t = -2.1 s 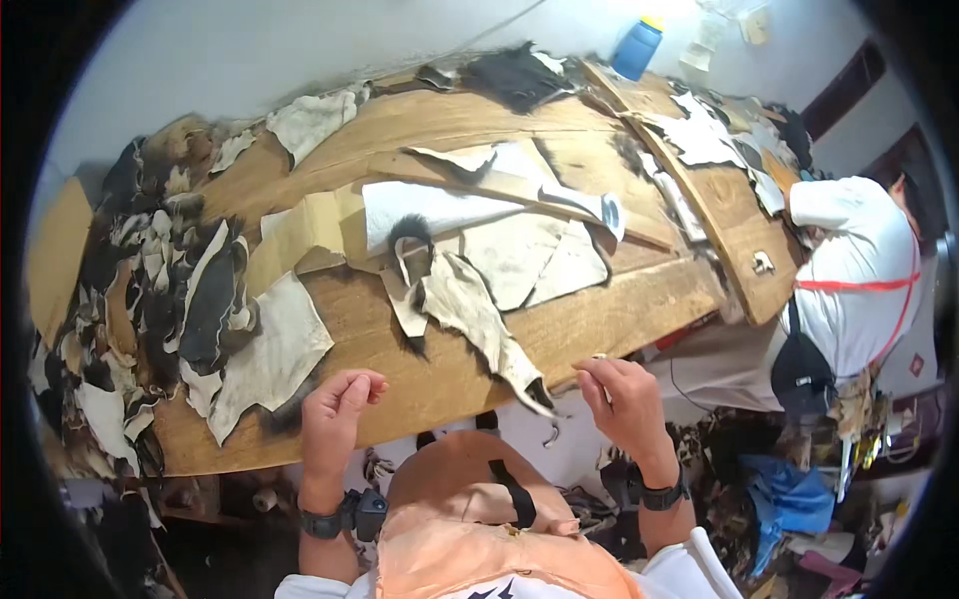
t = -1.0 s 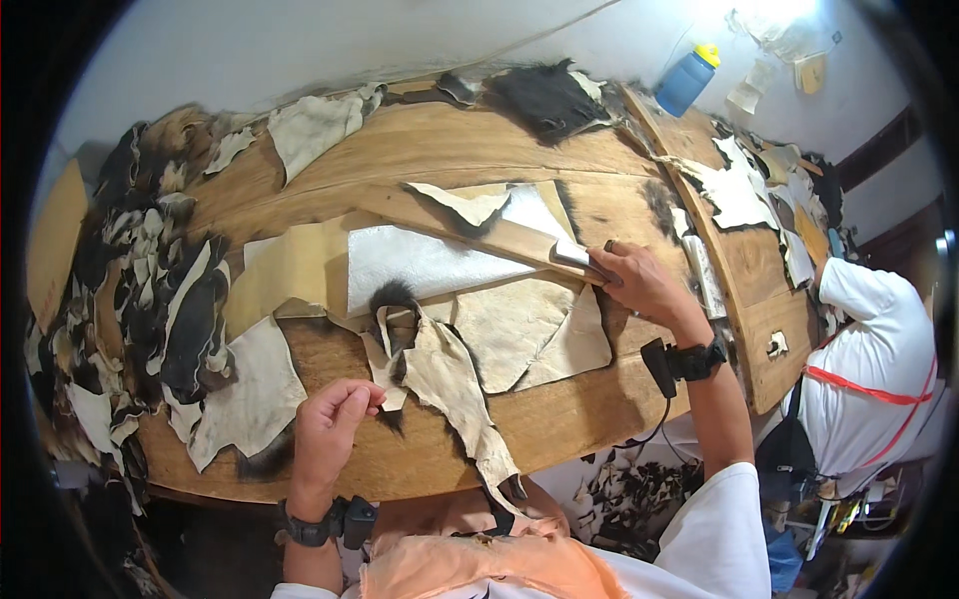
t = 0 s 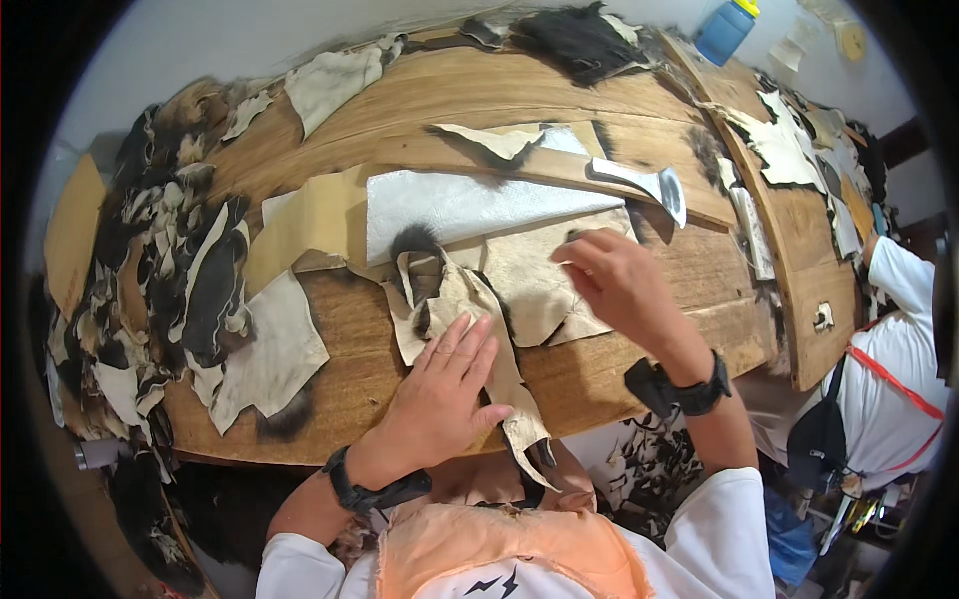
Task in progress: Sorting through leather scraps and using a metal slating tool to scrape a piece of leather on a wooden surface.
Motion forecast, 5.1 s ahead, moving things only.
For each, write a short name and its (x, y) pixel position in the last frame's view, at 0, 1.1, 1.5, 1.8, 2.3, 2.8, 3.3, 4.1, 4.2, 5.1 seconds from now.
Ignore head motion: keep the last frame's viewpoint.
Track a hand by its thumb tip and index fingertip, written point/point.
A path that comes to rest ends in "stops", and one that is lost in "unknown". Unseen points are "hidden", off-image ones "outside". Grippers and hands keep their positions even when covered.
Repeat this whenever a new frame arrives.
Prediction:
long ragged cream hide scrap with black fur: (465, 307) (469, 304) (474, 298) (461, 325) (461, 325) (461, 325) (461, 325) (461, 325) (461, 325) (452, 344)
broad cream hide piece with fur tuft: (270, 352) (270, 352) (270, 352) (270, 352) (270, 352) (270, 352) (270, 352) (297, 370) (312, 389) (325, 387)
black fur piece with cream edge: (214, 285) (214, 285) (214, 285) (214, 285) (210, 284) (187, 301) (106, 296) (106, 296) (106, 296) hidden
left hand: (503, 407)/(490, 347) (518, 433)/(497, 332) (529, 422)/(492, 323) (527, 409)/(497, 321) (200, 297)/(196, 289) (170, 293)/(178, 293) (245, 331)/(247, 303) (289, 319)/(289, 310) (310, 332)/(310, 327) (317, 332)/(319, 328)
right hand: (572, 268)/(565, 261) (495, 269)/(497, 263) (536, 289)/(525, 282) (545, 295)/(518, 276) (556, 285)/(534, 274) (544, 285)/(537, 282) (543, 287)/(530, 278) (543, 295)/(514, 274) (542, 297)/(511, 275) (484, 384)/(474, 369)

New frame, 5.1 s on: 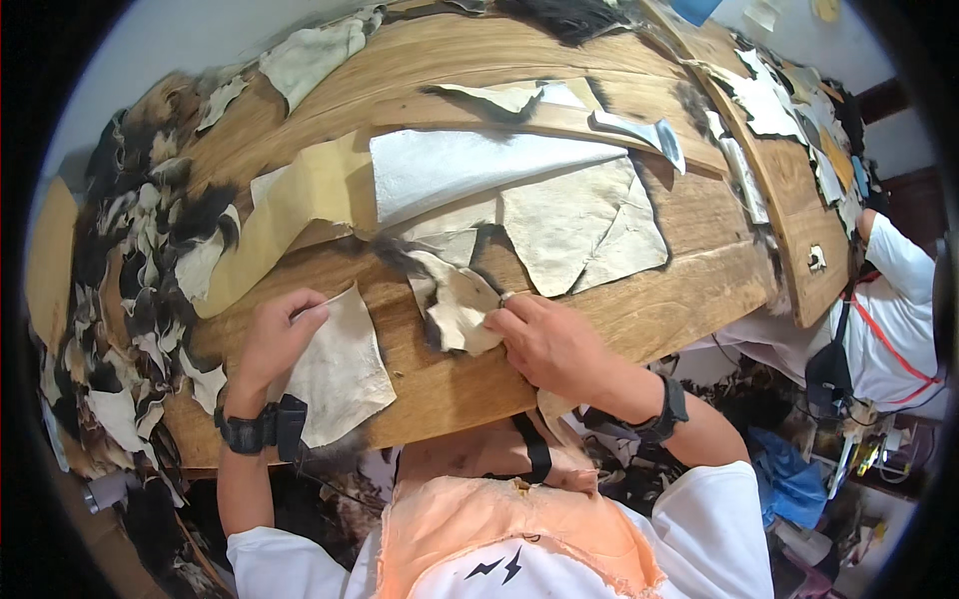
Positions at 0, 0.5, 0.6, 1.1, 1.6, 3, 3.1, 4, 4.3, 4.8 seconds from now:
long ragged cream hide scrap with black fur: (468, 307) (444, 55) stops
broad cream hide piece with fur tuft: (339, 371) (370, 379) (375, 375) (395, 385) (395, 381) (471, 344) (474, 341) (477, 328) (472, 323) (470, 319)
left hand: (322, 313)/(323, 309) (360, 324)/(361, 318) (361, 319)/(362, 311) (392, 299)/(393, 304) (366, 285)/(365, 289) (438, 293)/(434, 288) (439, 295)/(433, 287) (439, 305)/(432, 278) (534, 407)/(529, 323) unknown
right hand: (509, 342)/(497, 328) (469, 277)/(466, 256) (439, 329)/(447, 324) (424, 355)/(443, 360) (440, 372)/(458, 374) (555, 321)/(559, 325) (554, 322)/(558, 326) (559, 285)/(570, 290) (517, 211)/(513, 207) (520, 223)/(512, 204)

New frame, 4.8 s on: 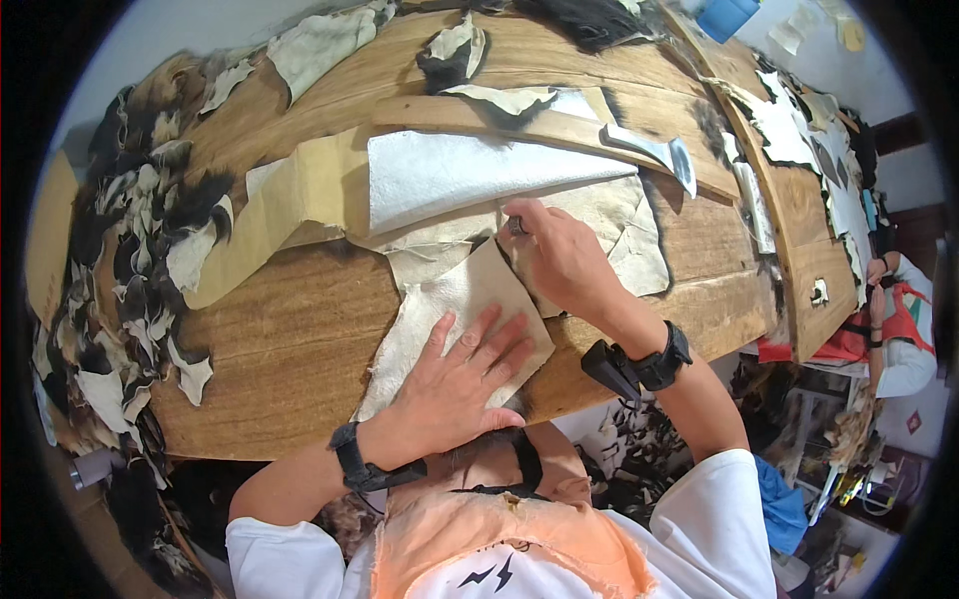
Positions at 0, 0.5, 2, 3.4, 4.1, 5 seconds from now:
metal slating tool: (652, 151) (652, 151) (652, 151) (637, 144) (651, 160) (474, 308)
broad cream hide piece with fur tuft: (460, 333) (459, 328) (481, 330) (457, 342) (448, 358) (452, 351)
right hand: (519, 238)/(512, 217) (500, 244)/(500, 238) (635, 253)/(635, 245) (654, 169)/(637, 133) (662, 172)/(648, 155) (495, 217)/(489, 214)

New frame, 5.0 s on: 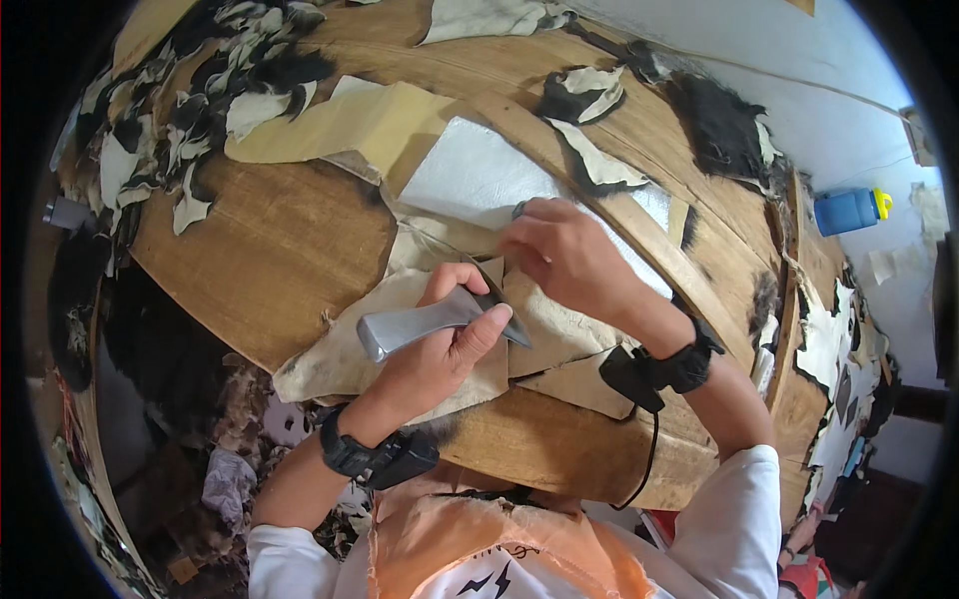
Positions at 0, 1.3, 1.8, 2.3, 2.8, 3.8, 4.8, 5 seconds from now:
metal slating tool: (442, 319) (454, 328) (454, 318) (487, 462) (566, 418) (477, 328) (497, 302) (495, 302)
left hand: (504, 320)/(482, 297) (510, 329)/(481, 300) (508, 311)/(476, 279) (536, 445)/(539, 376) (276, 286)/(289, 276) (450, 267)/(457, 263) (452, 261)/(453, 254) (453, 259)/(454, 253)
right hand: (520, 255)/(516, 249) (507, 269)/(509, 262) (566, 308)/(566, 303) (490, 457)/(475, 422) (564, 404)/(544, 398) (472, 302)/(472, 288) (482, 284)/(484, 272) (479, 282)/(483, 272)

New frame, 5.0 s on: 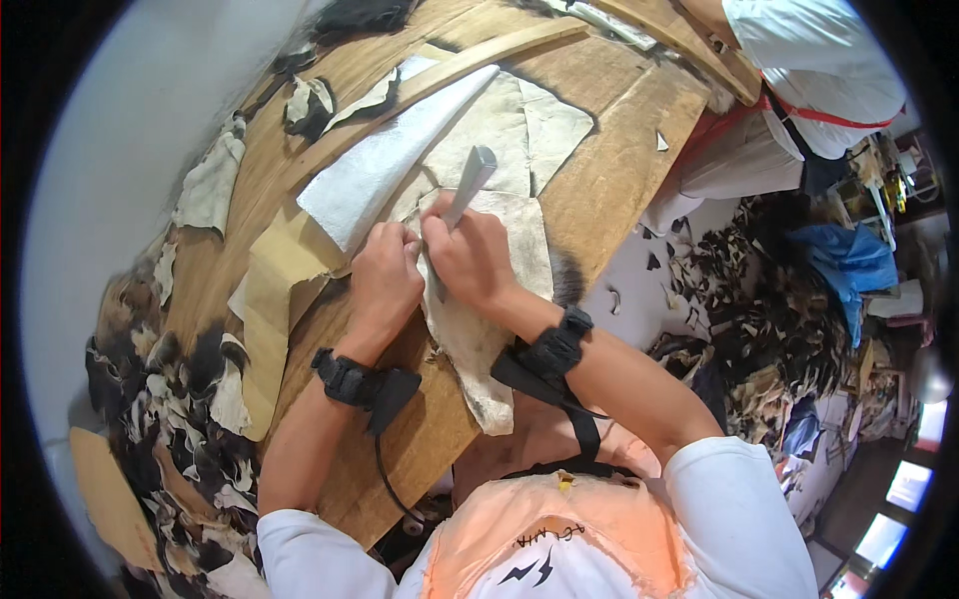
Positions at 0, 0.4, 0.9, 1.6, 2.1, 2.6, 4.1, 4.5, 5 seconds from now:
metal slating tool: (457, 207) (457, 212) (473, 238) (470, 264) (466, 255) (467, 265) (469, 189) (462, 194) (474, 202)
broad cream hide piece with fur tuft: (485, 307) (484, 301) (488, 297) (485, 294) (488, 294) (495, 286) (496, 299) stops
thin fur-edged hide trimming: hidden hidden (422, 243) (418, 281) (399, 317) (414, 370) hidden hidden hidden
left hand: (414, 245)/(409, 242) (408, 257)/(405, 257) (413, 248)/(405, 243) (403, 277)/(401, 267) (388, 339)/(385, 332) (410, 395)/(408, 385) (426, 275)/(411, 226) unknown
right hand: (437, 217)/(430, 216) (437, 219)/(430, 222) (446, 238)/(437, 241) (445, 271)/(440, 267) (443, 267)/(438, 263) (444, 274)/(437, 272) (445, 198)/(446, 205) (441, 204)/(443, 202) (449, 215)/(448, 200)

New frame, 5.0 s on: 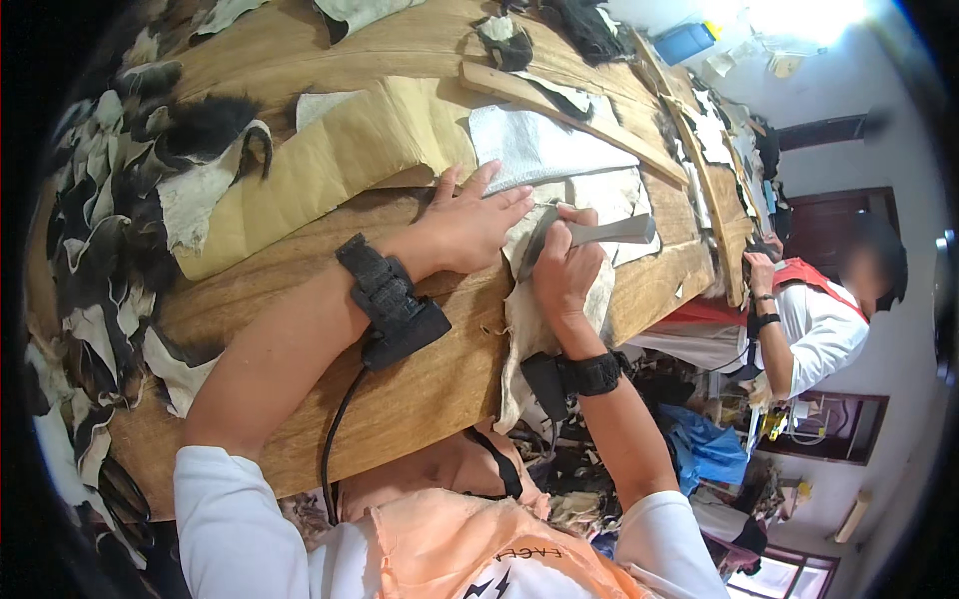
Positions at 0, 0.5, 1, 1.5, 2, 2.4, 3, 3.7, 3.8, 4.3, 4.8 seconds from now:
metal slating tool: (581, 235) (631, 252) (549, 232) (549, 192) (553, 215) (548, 209) hidden hidden hidden (580, 234) (601, 307)
broad cream hide piece with fur tuft: (539, 307) (539, 307) (539, 294) (657, 249) (634, 246) stops
left hand: (502, 240)/(525, 202) (563, 305)/(572, 232) (533, 269)/(523, 256) (522, 221)/(515, 225) (521, 252)/(516, 251) (518, 253)/(511, 253) (475, 230)/(471, 226) (441, 210)/(452, 209) (420, 198)/(435, 190) (426, 314)/(454, 254) (553, 373)/(530, 362)
right hand: (559, 227)/(558, 215) (589, 235)/(593, 237) (541, 326)/(576, 268) (664, 304)/(678, 274) (559, 308)/(566, 295) (517, 311)/(523, 305) (438, 258)/(445, 263) (453, 244)/(450, 245) (467, 242)/(465, 244) (541, 251)/(549, 239) (575, 355)/(587, 354)

